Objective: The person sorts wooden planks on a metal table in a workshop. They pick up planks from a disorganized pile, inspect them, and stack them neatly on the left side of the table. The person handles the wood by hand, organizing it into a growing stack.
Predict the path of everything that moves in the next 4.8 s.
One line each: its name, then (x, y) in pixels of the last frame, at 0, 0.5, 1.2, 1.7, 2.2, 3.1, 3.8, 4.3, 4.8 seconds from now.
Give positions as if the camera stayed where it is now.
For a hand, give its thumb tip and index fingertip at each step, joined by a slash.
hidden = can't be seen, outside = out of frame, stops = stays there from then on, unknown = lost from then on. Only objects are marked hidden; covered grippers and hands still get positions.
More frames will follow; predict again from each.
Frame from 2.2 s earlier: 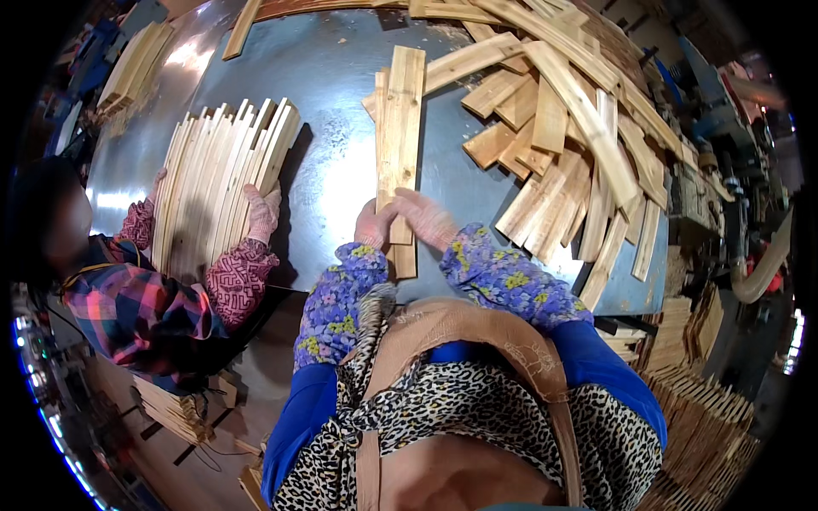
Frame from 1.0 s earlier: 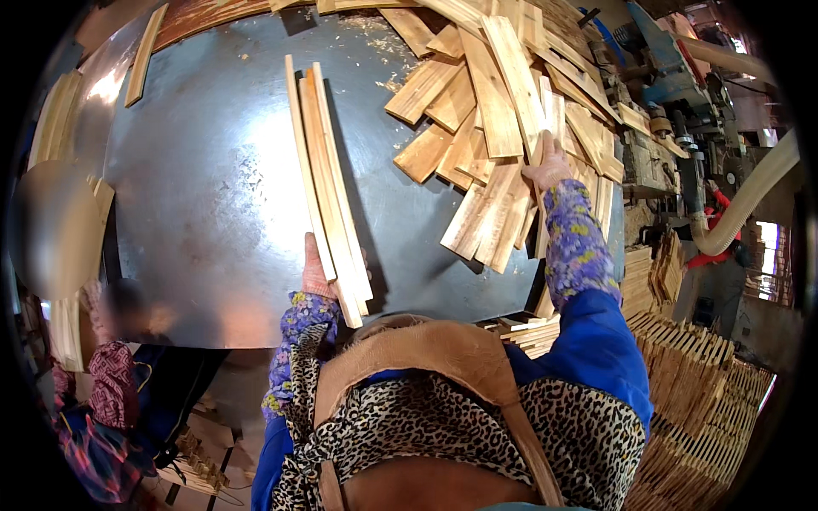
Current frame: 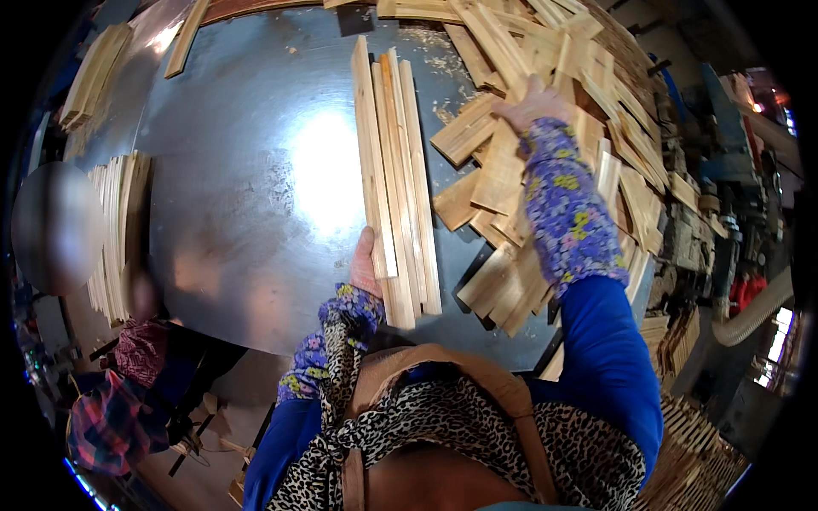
bundle of wooden planks: (396, 185) (303, 209) (284, 229) (267, 265) (251, 229) (149, 212) stops
light wooden plank: (498, 49) (487, 120) (318, 231) (269, 276) (249, 239) hidden hidden hidden hidden
wooden plank with dark grain: hidden hidden hidden hidden hidden hidden (514, 93) (496, 111) (374, 231)
left hand: (364, 226)/(407, 221) (320, 297)/(276, 267) (327, 306)/(282, 262) (244, 309)/(264, 290) (293, 309)/(248, 285) (172, 278)/(152, 275) (424, 113)/(408, 98) (480, 156)/(454, 156) (360, 316)/(362, 306)
right hand: (500, 107)/(538, 83) (495, 196)/(530, 164) (340, 270)/(344, 261) (314, 287)/(320, 259) (287, 269)/(283, 261) (349, 284)/(356, 271) (548, 169)/(572, 181) (511, 159)/(550, 156) (384, 322)/(420, 285)

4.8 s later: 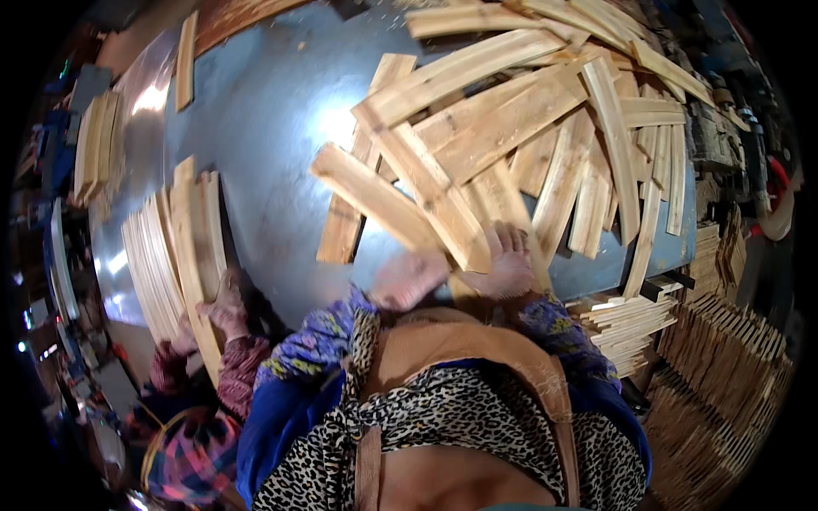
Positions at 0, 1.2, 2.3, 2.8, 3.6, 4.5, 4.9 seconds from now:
wooden plank with dark grain: (428, 192) (325, 172) (289, 223) (279, 229) stops
wide wooden plank: hidden (359, 225) (372, 211) (320, 283) (246, 264) hidden hidden
pale wooden plank: hidden hidden (366, 111) (366, 111) (282, 135) (198, 276) (323, 236)
left hand: (443, 270)/(441, 262) (302, 256)/(302, 242) (275, 284)/(257, 279) (282, 291)/(265, 266) (305, 280)/(272, 266) (206, 314)/(214, 300) (244, 270)/(262, 254)
right hand: (464, 275)/(488, 228) (379, 268)/(368, 269) (407, 273)/(400, 246) (392, 267)/(382, 250) (320, 197)/(316, 146) (241, 297)/(225, 260) (397, 216)/(395, 191)

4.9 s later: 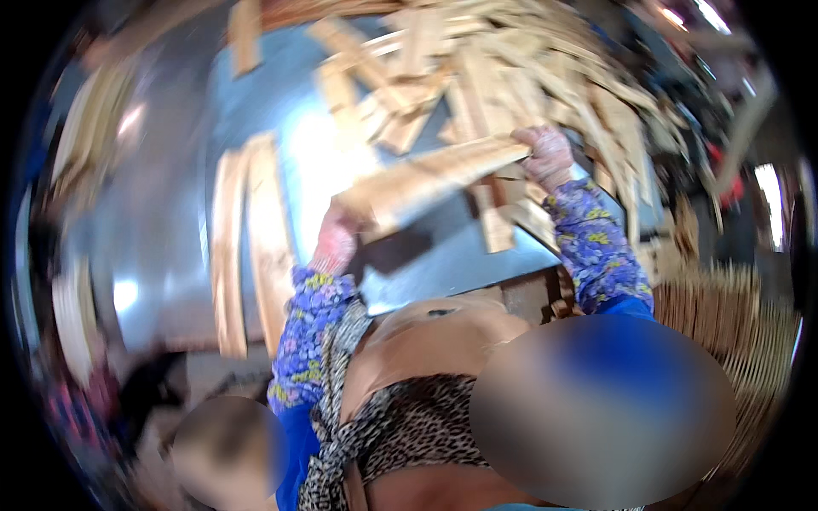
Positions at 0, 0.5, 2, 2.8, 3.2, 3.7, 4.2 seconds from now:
wooden plank with dark grain: (229, 249) hidden (229, 222) (174, 317) hidden hidden hidden
pale wooden plank: (435, 181) (629, 268) hidden hidden hidden hidden hidden
wooden plank with small knots: hidden (341, 144) (319, 157) (216, 225) (210, 276) stops
streaked wooden plank: hidden hidden hidden hidden (393, 60) (364, 115) (314, 123)
light wooden plank: hidden hidden hidden hidden (414, 31) (379, 24) (406, 128)
left hand: (362, 203)/(369, 197) (384, 178)/(337, 179) (248, 281)/(217, 276) (237, 283)/(190, 266) (290, 218)/(270, 202) (350, 151)/(364, 161) (292, 171)/(332, 156)
right hand: (513, 154)/(512, 136) (623, 273)/(617, 280) (383, 173)/(384, 162) (332, 87)/(335, 59) (423, 99)/(440, 95) (418, 53)/(433, 36) (443, 188)/(421, 194)

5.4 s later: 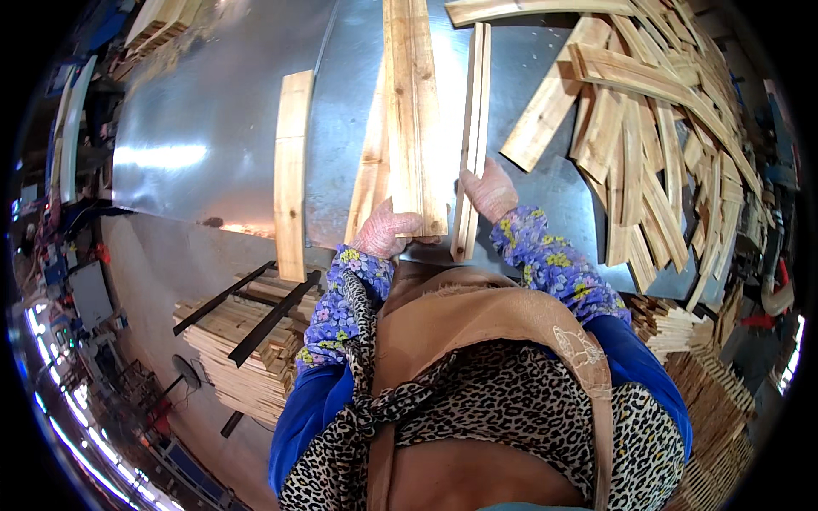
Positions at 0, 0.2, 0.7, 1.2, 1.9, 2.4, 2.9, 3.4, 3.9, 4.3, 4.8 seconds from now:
streaked wooden plank: (414, 115) (401, 114) (407, 97) (426, 71) (408, 131) (411, 128) (409, 152) hidden hidden hidden hidden
light wooden plank: (473, 141) (437, 142) (431, 70) hidden hidden hidden hidden hidden hidden hidden hidden
tan wooden plank: hidden hidden hidden (561, 57) (567, 70) (510, 136) (493, 137) (415, 148) stops
light wooden plank: hidden hidden hidden hidden hidden (434, 126) (463, 156) (280, 206) (289, 203) (287, 137) hidden
knotty wooden plank: hidden hidden hidden hidden outside outside outside outside outside outside (574, 59)
left hand: (422, 218)/(435, 190) (403, 213)/(410, 184) (431, 193)/(425, 170) (449, 178)/(448, 162) (389, 213)/(371, 190) (421, 220)/(400, 186) (450, 217)/(436, 197) (327, 186)/(302, 164) (279, 204)/(278, 172) (316, 104)/(299, 83) (399, 16)/outside
right hand: (462, 171)/(476, 157) (431, 183)/(453, 162) (421, 193)/(424, 176) (460, 134)/(463, 112) (562, 74)/(572, 59) (515, 115)/(497, 115) (500, 132)/(488, 131) (419, 194)/(412, 170) (469, 79)/(467, 79) outside/(475, 2) (604, 133)/(598, 128)

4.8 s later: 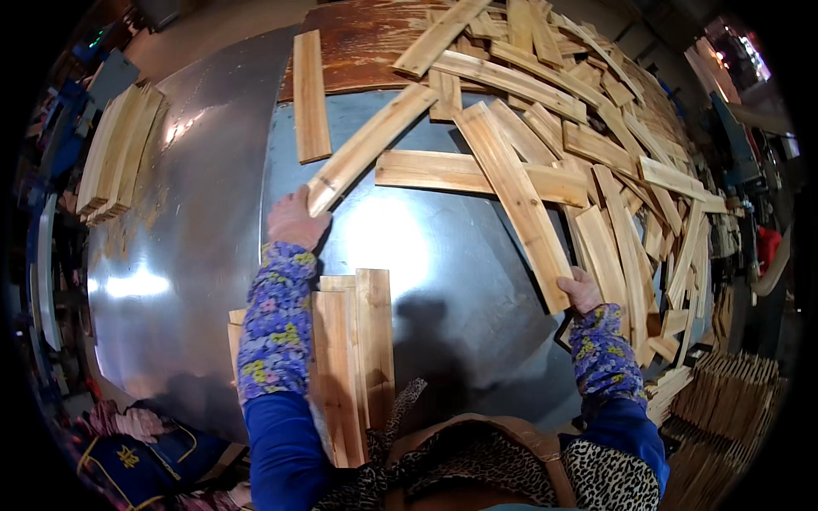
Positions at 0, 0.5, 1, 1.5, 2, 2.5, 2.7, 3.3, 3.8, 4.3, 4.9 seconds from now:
knotty wooden plank: (518, 204) (587, 241) (560, 241) (457, 325) (389, 349) (368, 346) (368, 346) hidden hidden hidden hidden
long wooden plank: (371, 143) (528, 178) (505, 237) (419, 344) hidden hidden hidden hidden hidden hidden hidden
knotty wooden plank: hidden hidden hidden (624, 316) (624, 316) (623, 284) (638, 295) hidden hidden hidden hidden
pale wooden plank: hidden hidden hidden hidden hidden (617, 187) (597, 218) (508, 384) (435, 508) outside outside
light wooden plank: hidden hidden hidden hidden hidden hidden hidden hidden (622, 309) (602, 291) (490, 347)
left hand: (326, 217)/(304, 190) (436, 197)/(444, 145) (452, 318)/(424, 265) (424, 418)/(418, 389) (436, 447)/(416, 425) (559, 298)/(541, 271) (563, 253)/(551, 259) (456, 387)/(453, 388) (366, 360)/(379, 345) (453, 299)/(455, 310) (495, 364)/(473, 359)
right hand: (559, 280)/(553, 270) (578, 312)/(568, 304) (542, 329)/(537, 318) (474, 395)/(444, 393) (402, 413)/(401, 395) (577, 343)/(598, 319) (596, 349)/(596, 322) (455, 418)/(445, 398) (536, 361)/(539, 337) (605, 352)/(626, 313) (591, 372)/(609, 345)

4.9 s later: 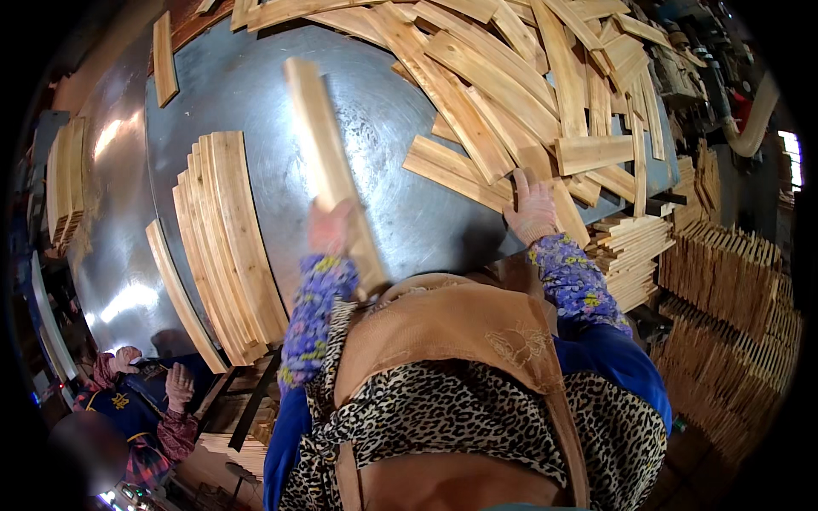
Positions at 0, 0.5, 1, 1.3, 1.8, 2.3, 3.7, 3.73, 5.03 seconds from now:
light wooden plank: (330, 172) (263, 220) (263, 208) hidden hidden hidden hidden hidden hidden
tan wooden plank: (552, 192) (527, 129) (331, 167) (256, 201) (248, 194) stops
knotty wooden plank: (447, 92) (447, 92) (434, 85) (435, 117) (362, 147) (249, 211) (257, 239) stops
wide wooden plank: (458, 172) (458, 172) (458, 172) (467, 171) (473, 170) (346, 185) (285, 222) stops
long wooden plank: hidden hidden hidden hidden hidden hidden (505, 15) (505, 14) (407, 3)
left hand: (353, 196)/(341, 202) (275, 260)/(243, 242) (364, 195)/(350, 200) (273, 252)/(244, 236) (359, 227)/(344, 220) (288, 268)/(240, 255) (484, 190)/(468, 175) (481, 189)/(465, 176) (410, 153)/(415, 159)
right hand: (510, 205)/(520, 168) (562, 182)/(566, 173) (444, 151)/(472, 115) (459, 149)/(447, 142) (512, 205)/(527, 173) (379, 137)/(358, 166) (506, 82)/(520, 52) (504, 84)/(517, 55) (421, 19)/outside

